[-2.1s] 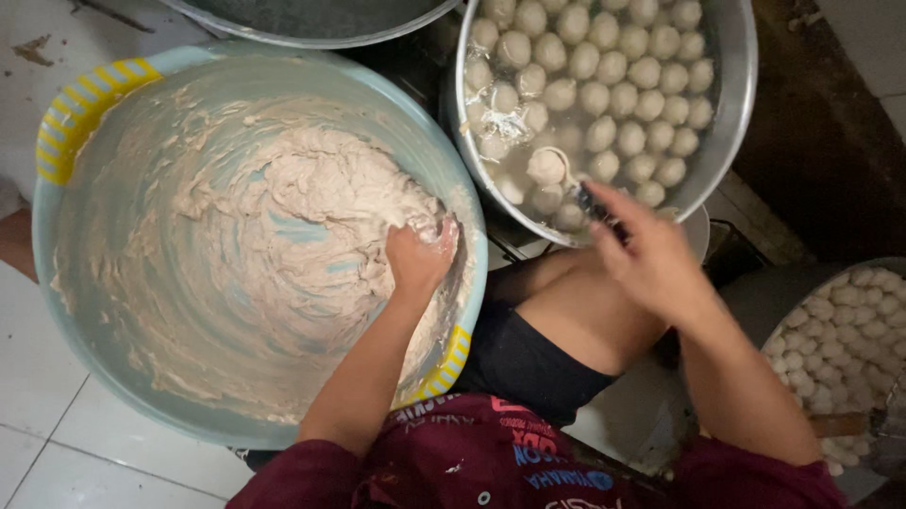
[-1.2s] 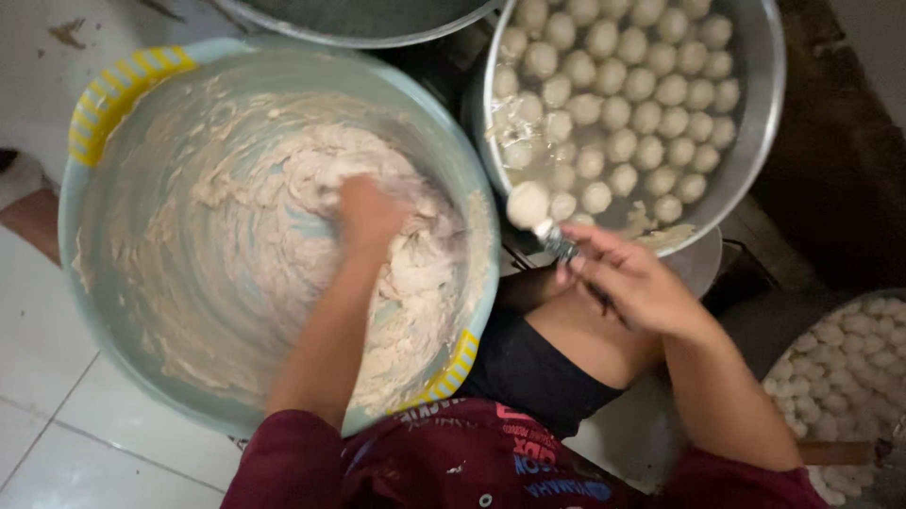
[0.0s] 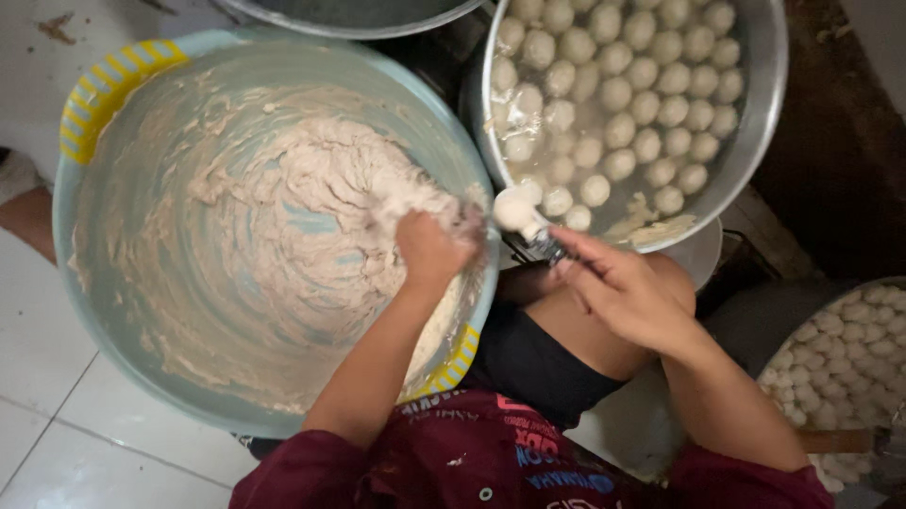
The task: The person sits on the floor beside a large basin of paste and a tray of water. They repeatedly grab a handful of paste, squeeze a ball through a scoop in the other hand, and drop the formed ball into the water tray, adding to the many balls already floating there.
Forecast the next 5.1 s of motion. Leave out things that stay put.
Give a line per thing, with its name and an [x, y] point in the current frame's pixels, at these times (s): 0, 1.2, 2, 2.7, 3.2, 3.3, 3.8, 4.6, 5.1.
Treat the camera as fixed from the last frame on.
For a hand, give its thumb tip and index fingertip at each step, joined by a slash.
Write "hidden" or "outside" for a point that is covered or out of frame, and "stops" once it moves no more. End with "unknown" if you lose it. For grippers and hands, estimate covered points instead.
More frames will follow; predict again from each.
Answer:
small white scoop with black handle: [535, 230] [536, 193] [524, 231] [600, 168] [520, 246] [513, 252] [588, 142] [514, 236] [581, 135]
left hand: [473, 219]/[452, 225] [410, 249]/[386, 257] [501, 224]/[483, 219] [466, 207]/[456, 213] [501, 232]/[492, 225] [505, 239]/[486, 232] [434, 207]/[409, 217] [504, 220]/[495, 211] [465, 213]/[459, 217]
right hand: [565, 270]/[549, 229] [570, 232]/[551, 198] [558, 271]/[549, 233] [618, 209]/[621, 164] [548, 284]/[537, 235] [541, 290]/[526, 244] [599, 188]/[605, 139] [547, 271]/[538, 235] [596, 173]/[598, 130]

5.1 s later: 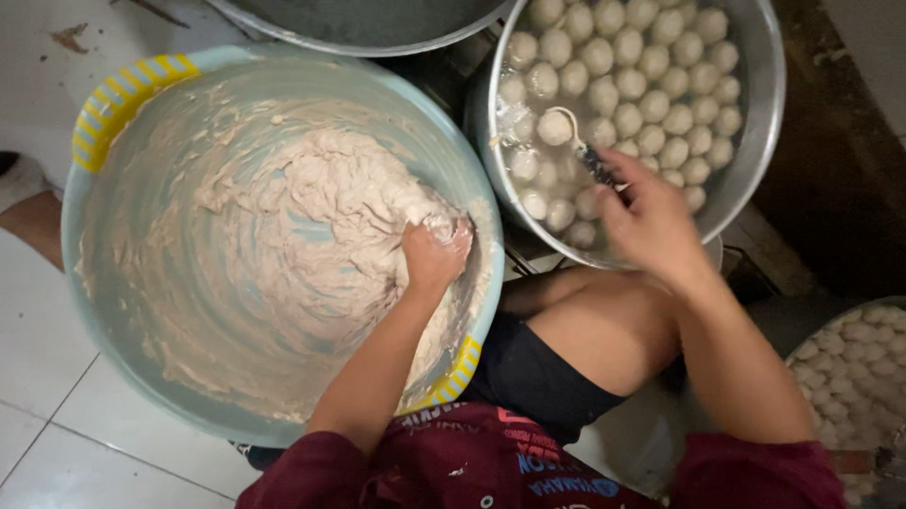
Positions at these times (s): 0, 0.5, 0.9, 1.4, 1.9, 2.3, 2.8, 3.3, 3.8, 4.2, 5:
small white scoop with black handle: [583, 151] [515, 249] [514, 241] [587, 135] [526, 236] [539, 201] [548, 224] [514, 260] [658, 164] [663, 161] [613, 225]
mass of pale pink paste: [357, 201] [354, 196] [356, 201] [358, 196] [354, 199] [356, 199] [355, 198] [352, 202] [391, 226] [376, 223] [366, 220]
left hand: [467, 226]/[461, 229] [499, 241]/[487, 234] [461, 250]/[439, 265] [473, 222]/[463, 224] [499, 228]/[489, 219] [470, 221]/[451, 215] [478, 227]/[470, 226] [467, 249]/[467, 230] [386, 178]/[392, 143] [308, 192]/[295, 187] [495, 239]/[481, 247]
right hand: [598, 189]/[600, 147] [542, 283]/[535, 241] [550, 271]/[530, 245] [597, 182]/[615, 151] [554, 272]/[548, 233] [566, 239]/[552, 198] [573, 263]/[561, 221] [543, 294]/[520, 256] [664, 208]/[682, 163] [666, 194]/[673, 191] [620, 263]/[628, 234]

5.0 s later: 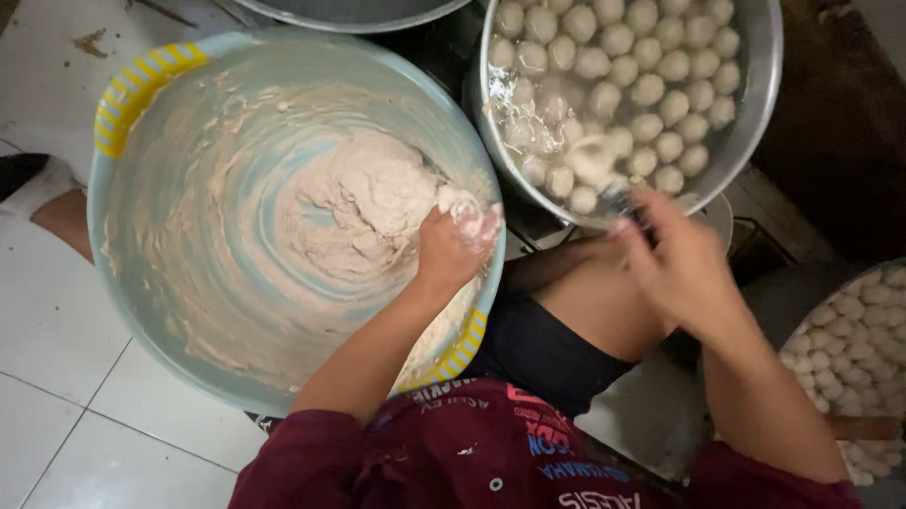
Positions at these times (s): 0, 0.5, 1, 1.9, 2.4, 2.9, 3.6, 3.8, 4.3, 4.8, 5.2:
small white scoop with black handle: [612, 191] [523, 258] [632, 180] [604, 173] [659, 132] [522, 243] [545, 227] [521, 243] [593, 175] [659, 124] [525, 236]
left hand: [495, 212]/[483, 222] [500, 248]/[492, 232] [471, 218]/[463, 221] [413, 193]/[375, 192] [490, 208]/[481, 215] [506, 233]/[496, 218] [506, 228]/[491, 225] [508, 240]/[497, 228] [377, 212]/[365, 225] [492, 207]/[483, 211] [521, 235]/[498, 225]
right hand: [619, 227]/[627, 199] [554, 288]/[538, 253] [640, 220]/[646, 187] [623, 206]/[612, 169] [649, 177]/[663, 158] [553, 269]/[536, 233] [578, 269]/[564, 223] [554, 280]/[537, 234] [616, 212]/[598, 178] [649, 173]/[657, 138] [549, 268]/[537, 222]

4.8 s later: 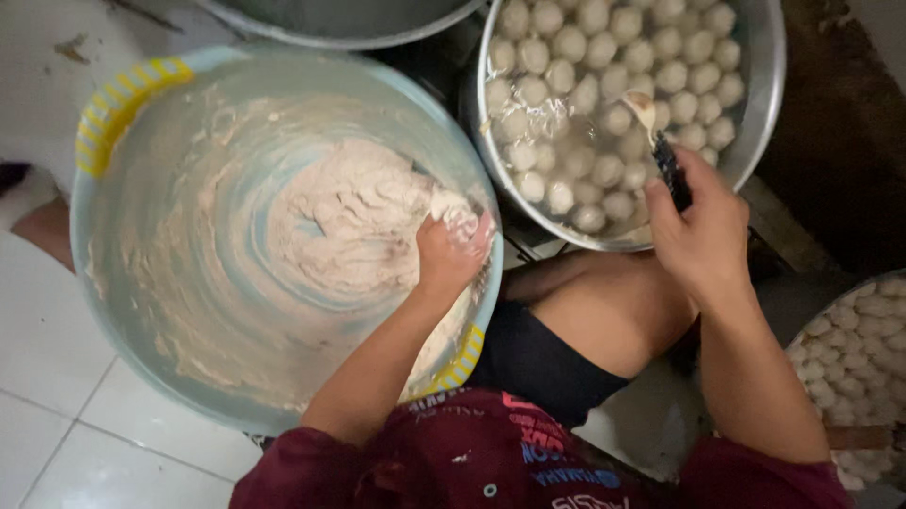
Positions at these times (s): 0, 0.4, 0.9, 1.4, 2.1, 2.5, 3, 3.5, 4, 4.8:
small white scoop with black handle: [657, 139] [521, 252] [620, 177] [521, 255] [629, 154] [664, 151] [518, 260] [634, 169] [518, 267] [642, 152]
left hand: [488, 218]/[479, 222] [517, 247]/[494, 237] [463, 225]/[454, 232] [507, 249]/[495, 238] [394, 184]/[366, 196] [485, 215]/[471, 235] [504, 243]/[493, 237] [470, 224]/[463, 232] [505, 258]/[492, 246] [459, 239]/[441, 236]
right hand: [646, 188]/[655, 152] [545, 285]/[534, 238] [634, 223]/[640, 167] [551, 290]/[538, 247] [640, 198]/[647, 155] [652, 195]/[664, 173] [542, 289]/[529, 256] [643, 211]/[647, 163] [544, 297]/[527, 259] [654, 194]/[673, 156]

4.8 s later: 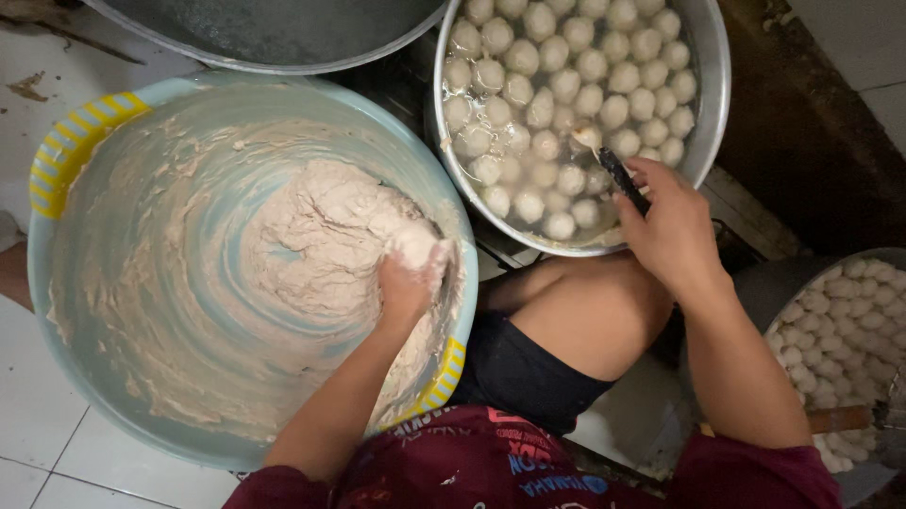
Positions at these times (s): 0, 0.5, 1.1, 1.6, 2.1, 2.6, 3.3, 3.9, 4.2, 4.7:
small white scoop with black handle: [603, 156] [511, 253] [574, 196] [506, 258] [529, 247] [636, 156] [506, 266] [584, 214] [494, 278] [602, 186]
left hand: [436, 252]/[418, 251] [480, 245]/[465, 248] [441, 233]/[424, 240] [484, 252]/[463, 247] [405, 203]/[368, 216] [447, 228]/[442, 234] [464, 243]/[450, 241] [462, 241]/[454, 255] [487, 267]/[474, 257] [440, 244]/[429, 253]
right hand: [619, 196]/[633, 157] [548, 279]/[540, 245] [590, 237]/[585, 189] [532, 291]/[521, 246] [558, 275]/[536, 245] [637, 183]/[646, 150] [541, 291]/[521, 264] [595, 246]/[591, 208] [521, 308]/[507, 268] [612, 228]/[616, 185]

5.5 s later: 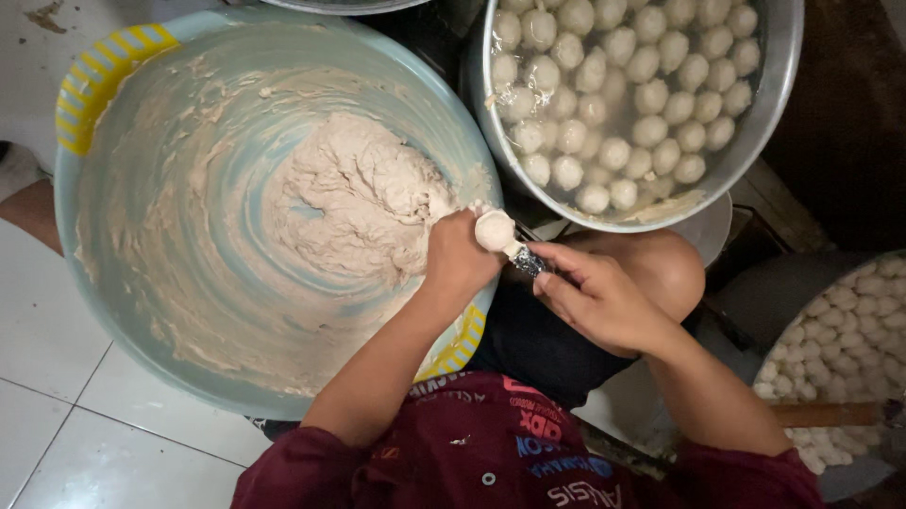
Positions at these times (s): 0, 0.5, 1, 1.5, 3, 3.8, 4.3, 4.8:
small white scoop with black handle: [517, 252] [644, 126] [894, 226] [838, 389] [833, 444] [841, 439] hidden hidden
large skimmer with wooden handle: [858, 414] [858, 414] [858, 414] [848, 427] [790, 439] [793, 421] [809, 416] [829, 410]
mass of pale pink paste: [358, 195] [373, 194] [369, 196] [380, 201] [379, 201] [381, 207] [363, 188] [367, 208]
left hand: [505, 236]/[492, 225] [408, 244]/[385, 243] [380, 247]/[356, 235] [366, 232]/[341, 220] [354, 236]/[348, 221] [326, 237]/[335, 227] [228, 150]/[200, 130] [440, 187]/[411, 159]
right hand: [541, 283]/[524, 250] [642, 157]/[654, 110] [855, 236]/[860, 240] [796, 393]/[868, 414] [771, 423]/[815, 439] [781, 408]/[828, 429] unknown

